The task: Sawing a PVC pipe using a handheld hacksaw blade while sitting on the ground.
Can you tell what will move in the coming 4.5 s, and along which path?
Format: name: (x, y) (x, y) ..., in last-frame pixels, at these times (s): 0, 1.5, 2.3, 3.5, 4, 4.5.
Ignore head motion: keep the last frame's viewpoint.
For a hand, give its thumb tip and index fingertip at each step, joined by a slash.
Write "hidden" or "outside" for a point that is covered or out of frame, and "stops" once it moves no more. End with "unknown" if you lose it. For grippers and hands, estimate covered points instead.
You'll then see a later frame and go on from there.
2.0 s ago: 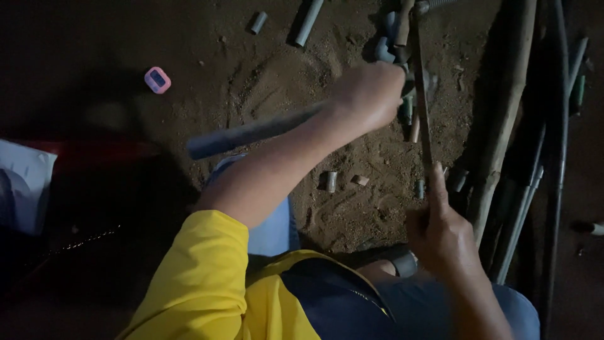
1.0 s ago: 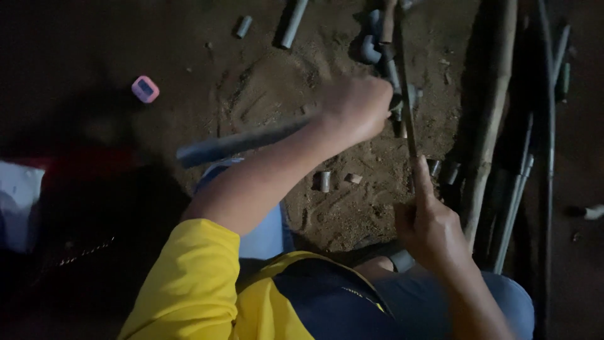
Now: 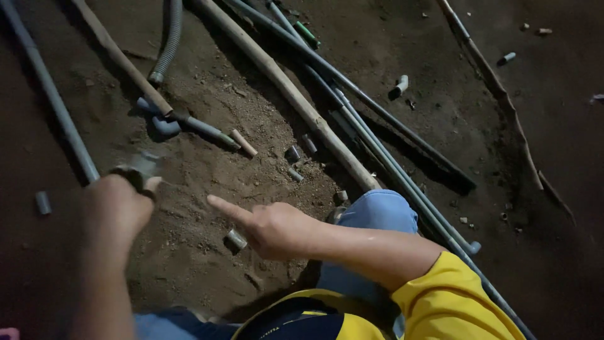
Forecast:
thick gray PVC pipe: (135, 173) (124, 176) (129, 175) (125, 177) (83, 293) (79, 304)
hacksaw blade: (181, 187) (171, 190) (174, 187) (171, 189) (191, 179) (186, 183)
left hand: (150, 186)/(133, 202) (142, 189)/(122, 205) (147, 186)/(136, 195) (144, 184)/(125, 207) (167, 182)/(144, 179) (156, 204)/(149, 196)
right hand: (244, 230)/(213, 196) (239, 233)/(211, 199) (240, 233)/(214, 196) (244, 232)/(211, 199) (258, 235)/(225, 191) (249, 235)/(208, 198)

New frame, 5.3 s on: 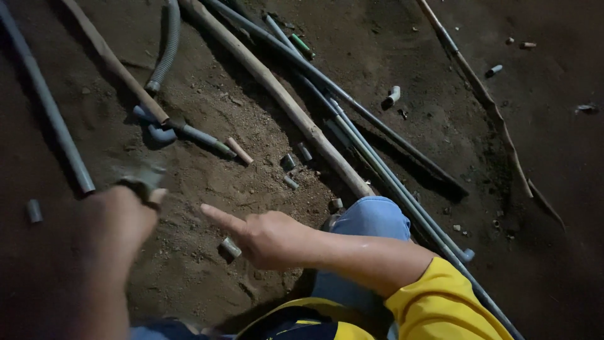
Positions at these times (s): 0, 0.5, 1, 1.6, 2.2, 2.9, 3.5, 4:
thick gray PVC pipe: (140, 184) (127, 183) (93, 294) (136, 243) (128, 246) (122, 272) (163, 179) (130, 178)
hacksaw blade: (176, 195) (172, 196) (185, 174) (197, 152) (194, 158) (187, 173) (172, 183) (172, 195)
left hand: (156, 199)/(136, 221) (145, 191)/(126, 212) (165, 195)/(154, 204) (184, 170)/(172, 169) (177, 172)/(167, 172) (178, 187)/(173, 193) (171, 188)/(141, 220) (146, 195)/(124, 208)
right hand: (242, 239)/(207, 204) (240, 241)/(212, 208) (259, 245)/(222, 204) (278, 221)/(253, 179) (276, 227)/(248, 182) (260, 232)/(224, 195) (251, 239)/(214, 201) (237, 240)/(209, 205)

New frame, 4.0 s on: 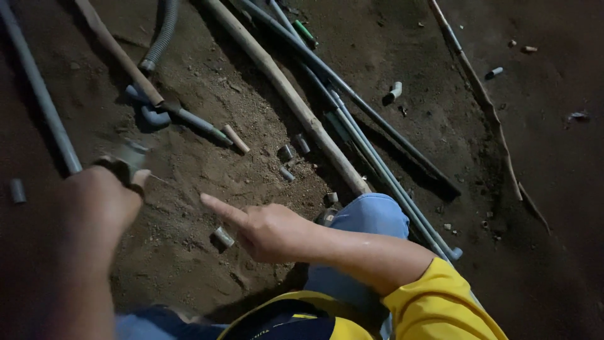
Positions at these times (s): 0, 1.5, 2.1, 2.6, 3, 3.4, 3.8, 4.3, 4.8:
thick gray PVC pipe: (123, 162) (63, 285) (127, 169) (109, 166) (136, 170) (128, 169) (116, 166) (134, 166) (148, 171)
left hand: (139, 180)/(115, 194) (155, 177)/(137, 187) (133, 185)/(108, 212) (126, 180)/(102, 199) (149, 186)/(130, 205) (145, 182)/(128, 194) (129, 179)/(106, 202) (150, 180)/(129, 203) (161, 184)/(138, 214)
right hand: (234, 231)/(206, 194) (248, 232)/(214, 188) (240, 253)/(197, 194) (234, 236)/(196, 197) (236, 237)/(197, 194) (236, 235)/(198, 192) (234, 234)/(200, 195) (232, 231)/(203, 191) (239, 238)/(201, 194)

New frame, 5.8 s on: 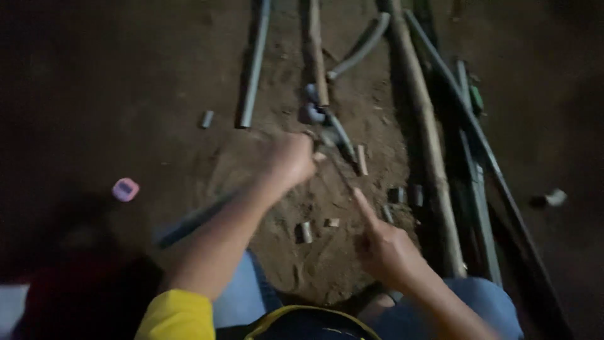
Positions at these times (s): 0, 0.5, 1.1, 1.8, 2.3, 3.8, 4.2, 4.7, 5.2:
thick gray PVC pipe: (231, 198) (234, 203) (240, 202) (257, 188) (240, 205) (240, 205) (232, 201) (234, 204) (224, 199)
hacksaw blade: (335, 162) (328, 153) (329, 150) (337, 139) (334, 156) (330, 158) (327, 158) (326, 156) (322, 158)
left hand: (305, 159)/(300, 154) (316, 171)/(303, 170) (312, 162)/(305, 168) (327, 150)/(315, 156) (312, 167)/(307, 167) (323, 175)/(308, 175) (312, 162)/(299, 167) (314, 170)/(300, 170) (301, 158)/(289, 158)
right hand: (363, 247)/(359, 189) (354, 234)/(353, 182) (357, 227)/(354, 176) (368, 228)/(367, 178) (359, 234)/(353, 182) (353, 238)/(354, 183) stops

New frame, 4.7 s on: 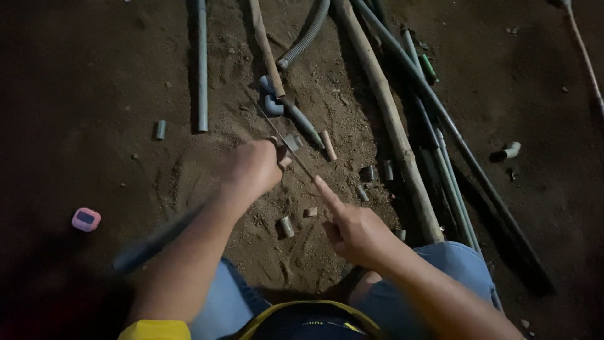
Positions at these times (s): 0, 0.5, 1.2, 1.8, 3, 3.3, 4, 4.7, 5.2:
thick gray PVC pipe: (200, 210) (189, 206) (199, 212) (199, 210) (193, 207) (196, 207) (195, 208) (194, 215) (185, 219)
hacksaw blade: (290, 149) (286, 152) (290, 152) (292, 153) (291, 153) (292, 153) (291, 152) (279, 162) (284, 176)
left hand: (279, 165)/(267, 166) (265, 154)/(254, 155) (282, 162)/(271, 167) (284, 164)/(270, 169) (277, 156)/(265, 160) (276, 160)/(264, 164) (279, 155)/(268, 158) (263, 166)/(247, 155) (251, 163)/(235, 162)
right hand: (327, 227)/(319, 175) (326, 228)/(319, 177) (327, 226)/(319, 175) (326, 226)/(318, 175) (328, 226)/(318, 174) (329, 225)/(318, 174) (329, 225)/(321, 174) (329, 229)/(314, 186) (338, 253)/(324, 203)

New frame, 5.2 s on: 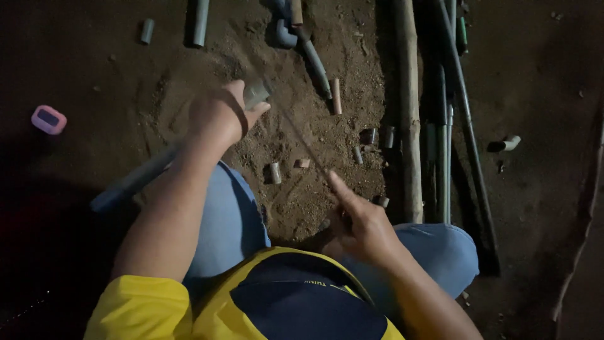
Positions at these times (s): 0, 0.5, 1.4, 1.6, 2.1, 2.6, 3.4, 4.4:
thick gray PVC pipe: (172, 154) (175, 151) (181, 137) (183, 138) (173, 135) (167, 140) (157, 143) (157, 140)
hacksaw blade: (296, 130) (279, 111) (291, 108) (287, 97) (288, 95) (287, 106) stops
left hand: (261, 106)/(241, 100) (258, 103)/(241, 104) (246, 97)/(245, 93) (248, 96)/(246, 95) (249, 93)/(244, 84) (248, 104)/(238, 95) (249, 100)/(242, 89) (238, 98)/(232, 81)
right hand: (335, 225)/(335, 171) (319, 186)/(309, 150) (328, 180)/(323, 143) (324, 166)/(320, 128) (323, 166)/(317, 125) (323, 178)/(316, 133) stops

